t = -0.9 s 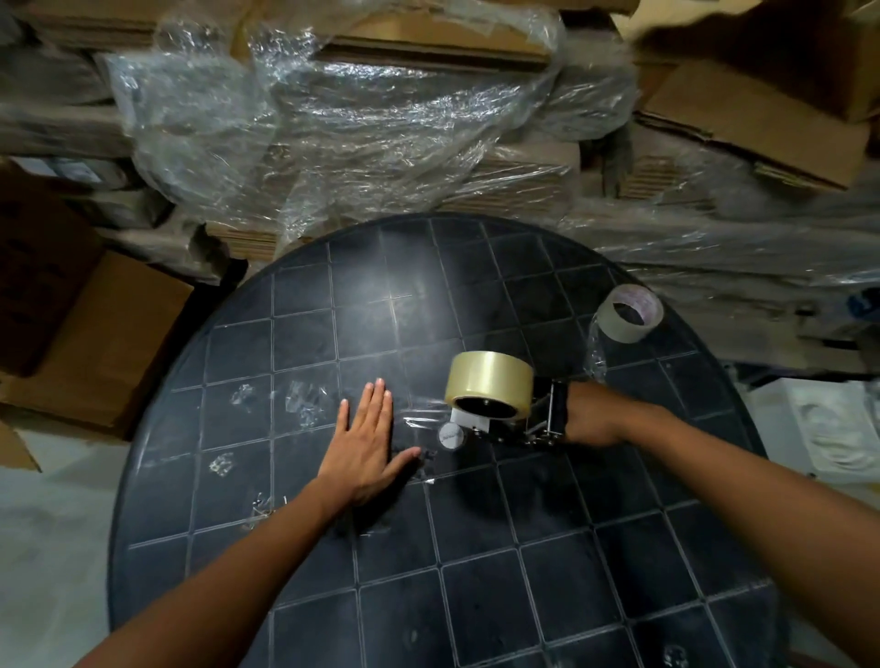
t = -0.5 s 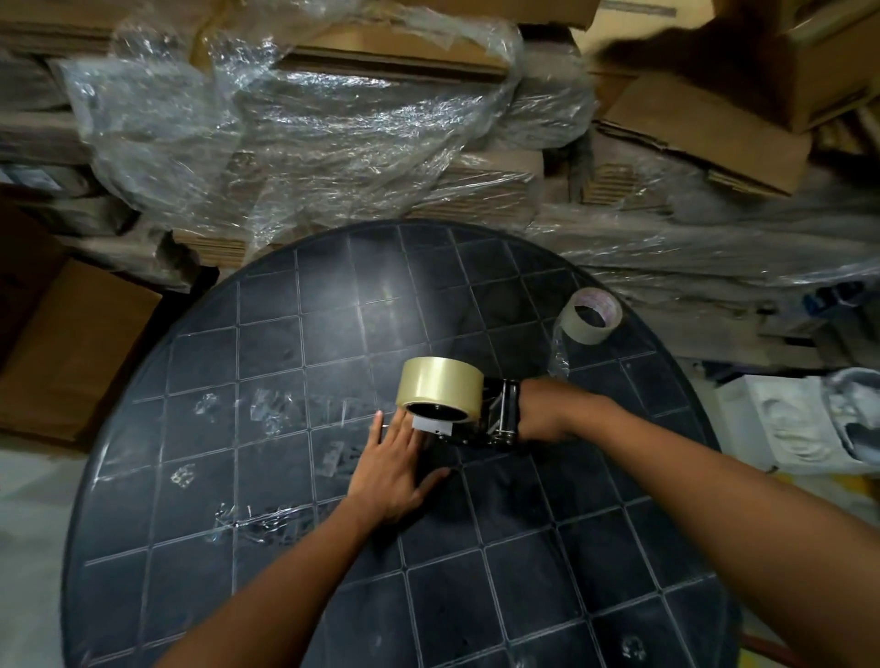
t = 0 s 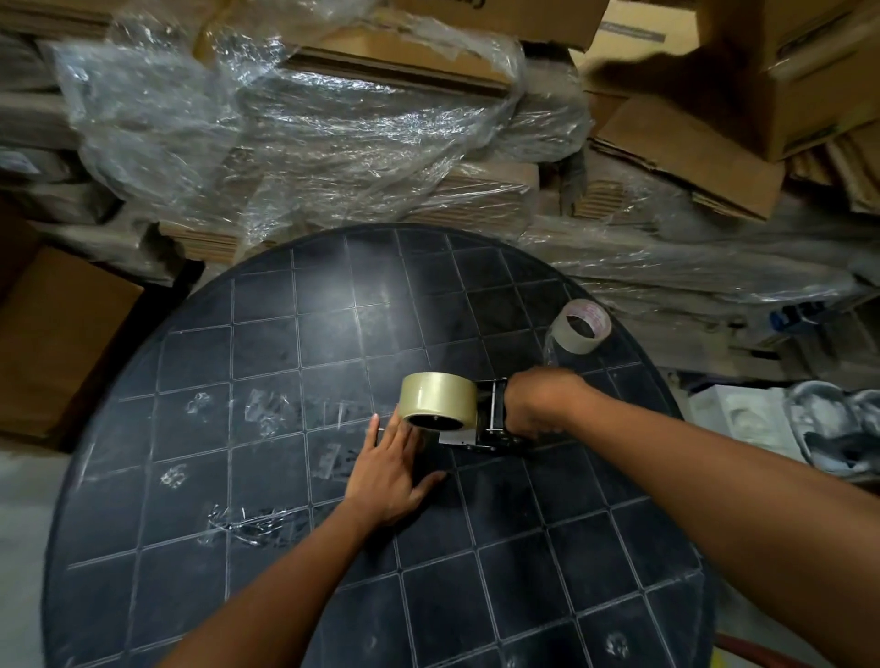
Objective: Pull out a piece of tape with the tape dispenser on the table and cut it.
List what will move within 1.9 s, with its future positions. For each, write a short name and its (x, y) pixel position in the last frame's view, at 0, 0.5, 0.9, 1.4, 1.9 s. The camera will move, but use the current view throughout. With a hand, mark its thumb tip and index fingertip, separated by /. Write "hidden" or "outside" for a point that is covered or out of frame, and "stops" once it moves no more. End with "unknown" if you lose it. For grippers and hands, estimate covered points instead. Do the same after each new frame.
tape dispenser with yellowish tape roll: (457, 416) (445, 418) (622, 406) (570, 423) (571, 437)
left hand: (445, 470)/(423, 421) (442, 471)/(424, 425) (445, 469)/(418, 413) (453, 456)/(425, 410) (463, 459)/(441, 414)
right hand: (528, 422)/(534, 423) (516, 428)/(518, 422) (667, 448)/(687, 463) (541, 476)/(557, 487) (533, 468)/(538, 485)

